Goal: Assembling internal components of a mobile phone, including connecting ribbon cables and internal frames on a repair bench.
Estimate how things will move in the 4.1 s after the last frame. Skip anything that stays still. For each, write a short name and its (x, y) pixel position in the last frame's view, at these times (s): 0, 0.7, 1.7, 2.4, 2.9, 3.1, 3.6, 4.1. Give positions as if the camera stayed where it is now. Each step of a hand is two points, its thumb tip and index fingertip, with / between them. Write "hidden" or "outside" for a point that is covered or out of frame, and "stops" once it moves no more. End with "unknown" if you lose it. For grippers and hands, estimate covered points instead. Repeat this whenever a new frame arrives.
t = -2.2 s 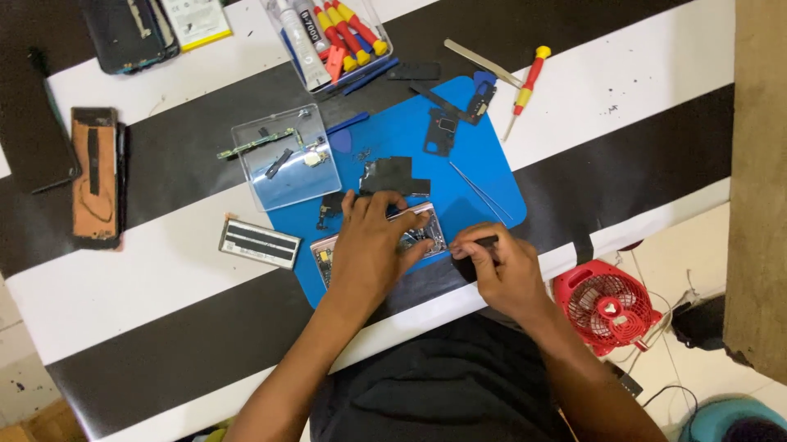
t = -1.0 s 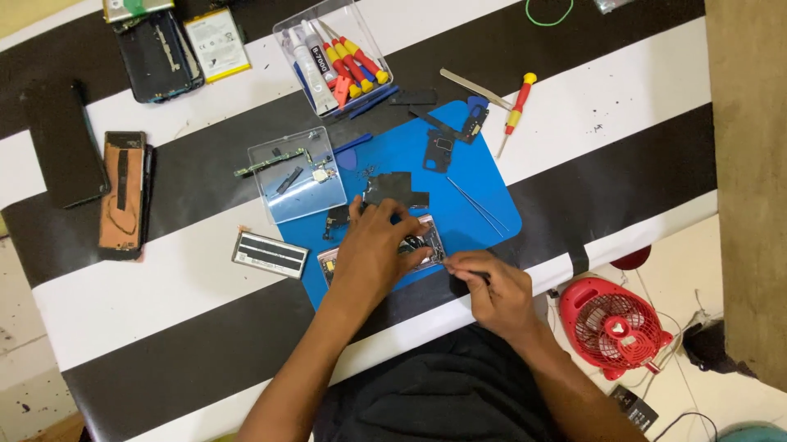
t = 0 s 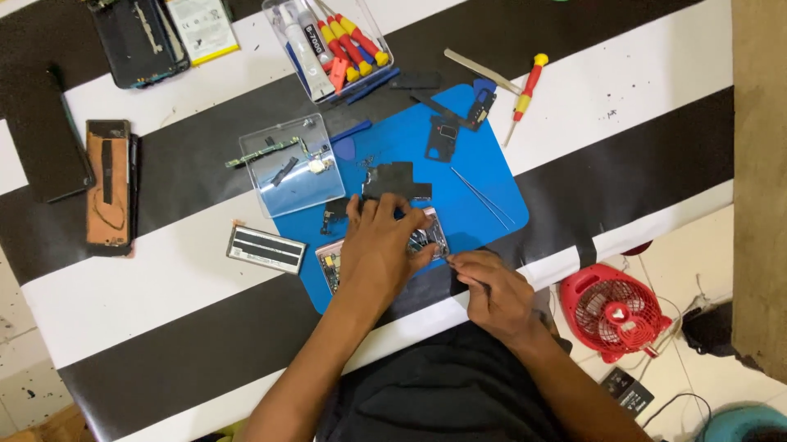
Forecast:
opened pink phone chassis: (382, 249) (383, 248) (399, 278) (422, 282) (415, 287) stops
small black screwdriver: (467, 273) (499, 267) (456, 248) hidden hidden hidden hidden (424, 236)
left hand: (429, 250)/(422, 226) (413, 287)/(410, 213) (426, 284)/(384, 260) (417, 284)/(392, 260) (379, 262)/(382, 248) (371, 243)/(372, 230) (364, 244)/(375, 223) (373, 245)/(377, 225)
right hand: (461, 268)/(454, 268) (498, 259)/(486, 264) (456, 249)/(437, 228) (444, 231)/(415, 212) (433, 225)/(414, 219) (413, 228)/(404, 226) (395, 240)/(389, 226) (411, 237)/(399, 228)

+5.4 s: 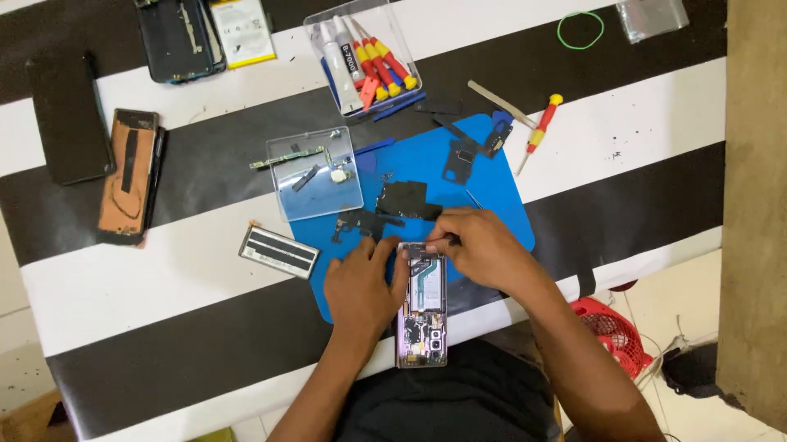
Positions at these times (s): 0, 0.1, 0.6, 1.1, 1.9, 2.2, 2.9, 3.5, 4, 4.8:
left hand: (402, 251)/(398, 243) (403, 251)/(397, 243) (400, 251)/(396, 243) (451, 323)/(398, 269) (448, 315)/(395, 267) (449, 318)/(397, 268) (446, 318)/(397, 266) (444, 318)/(397, 262) (442, 321)/(417, 260) (441, 321)/(412, 257)
right hand: (434, 245)/(436, 251) (433, 246)/(437, 250) (426, 248)/(436, 249) (440, 239)/(436, 248) (444, 245)/(437, 250) (437, 248)/(444, 257) (446, 249)/(442, 254) (451, 251)/(442, 254) (453, 256)/(445, 256) (457, 263)/(442, 253)

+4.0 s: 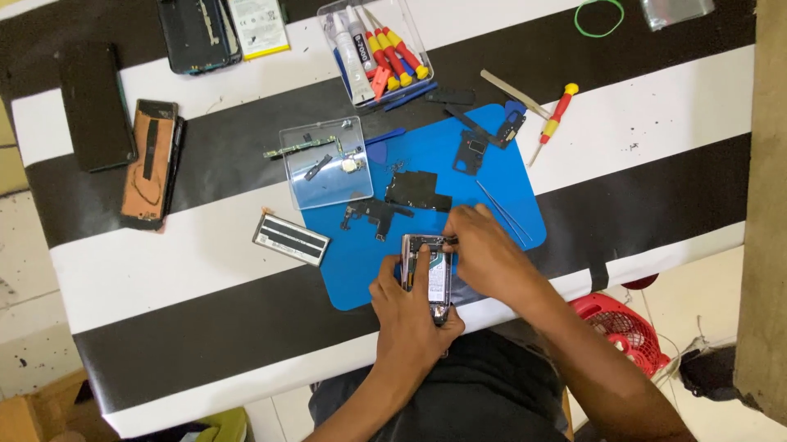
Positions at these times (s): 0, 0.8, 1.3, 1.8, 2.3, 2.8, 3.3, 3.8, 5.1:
opened pink phone chassis: (425, 292) (425, 293) (424, 295) (415, 293) (402, 265) (411, 269) stops
small black screwdriver: (450, 241) hidden hidden (465, 262) (468, 268) hidden hidden hidden hidden
left hand: (449, 311)/(424, 249) (447, 311)/(419, 247) (447, 308)/(412, 242) (429, 321)/(434, 251) (400, 299)/(437, 235) (388, 302)/(370, 250) (388, 300)/(378, 243) (378, 301)/(366, 231) (402, 280)/(387, 233)
right hand: (461, 246)/(453, 246) (465, 253)/(450, 244) (466, 253)/(450, 246) (468, 270)/(462, 258) (456, 273)/(465, 259) (439, 291)/(465, 215) (455, 280)/(465, 234) (461, 283)/(456, 219) (459, 281)/(454, 217)

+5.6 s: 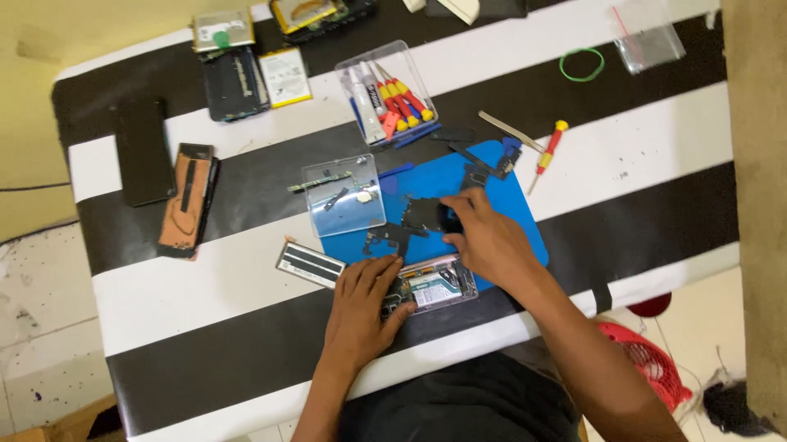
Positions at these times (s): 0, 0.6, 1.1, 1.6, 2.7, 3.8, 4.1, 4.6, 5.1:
small black screwdriver: hidden hidden hidden hidden hidden hidden (508, 242) (477, 251) (478, 252)
flat black charging coil sheet: (430, 216) (431, 230) (415, 248) (419, 246) (406, 240) (417, 244) stops
black motherboard cover frame: (392, 237) (392, 237) (384, 233) (382, 234) (371, 237) (384, 234) (386, 232) (385, 231) (380, 238)
left hand: (415, 304)/(401, 261) (401, 285)/(398, 255) (388, 259)/(403, 244) (382, 264)/(399, 258) (369, 259)/(384, 246) (389, 263)/(398, 248) (394, 262)/(396, 252) (391, 263)/(399, 258) (388, 260)/(398, 257)
right hand: (449, 237)/(442, 204) (453, 243)/(446, 213) (444, 266)/(433, 259) (450, 243)/(429, 236) (428, 243)/(412, 220) (456, 233)/(445, 231) (495, 255)/(484, 243) (479, 248)/(480, 232) (538, 161)/(570, 120)

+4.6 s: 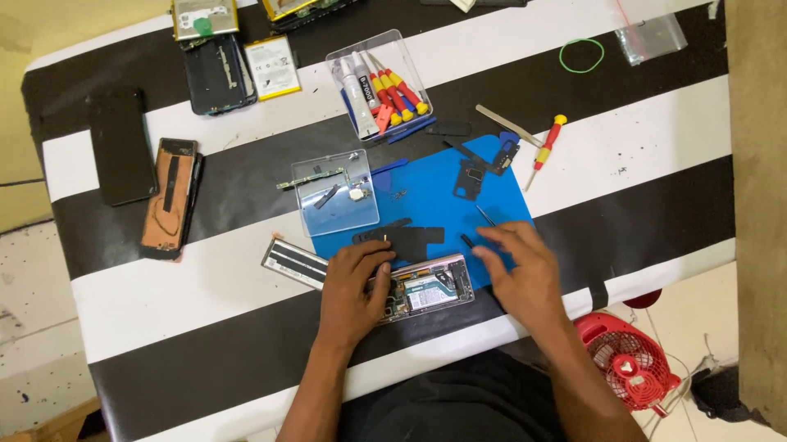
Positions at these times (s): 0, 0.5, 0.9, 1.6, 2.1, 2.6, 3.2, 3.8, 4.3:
red and yellow screwdriver: (546, 149) (545, 141) (568, 153) (576, 152) (579, 150) (467, 148) (449, 163) (483, 195) (505, 236)
left hand: (387, 263)/(394, 257) (384, 260)/(394, 256) (383, 258)/(393, 256) (447, 306)/(450, 289) (451, 303)/(459, 280) (451, 306)/(453, 276) stops
right hand: (477, 247)/(478, 231) (537, 156)/(570, 113) (558, 162)/(602, 132) (567, 155)/(615, 125) (564, 153)/(618, 126) (453, 161)/(493, 113) (437, 177)/(475, 135) (471, 206)/(524, 161) (491, 243)/(541, 207)

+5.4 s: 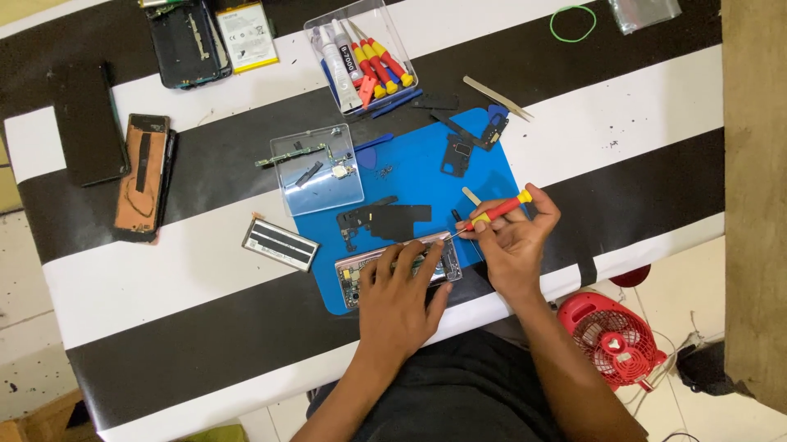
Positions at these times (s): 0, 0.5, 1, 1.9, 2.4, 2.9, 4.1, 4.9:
red and yellow screwdriver: (489, 216) (500, 215) (491, 217) (469, 244) (455, 227) (446, 222) (463, 200) (466, 202)
left hand: (448, 282)/(442, 245) (445, 276)/(443, 243) (439, 272)/(438, 244) (449, 290)/(436, 244) (436, 274)/(429, 243) (444, 273)/(427, 239) (358, 252)/(362, 233) (367, 252)/(372, 239)
right hand: (478, 222)/(527, 185) (488, 220)/(541, 183) (479, 225)/(532, 187) (468, 250)/(499, 244) (444, 235)/(469, 221) (442, 235)/(452, 207) (448, 215)/(487, 172) (450, 215)/(489, 173)

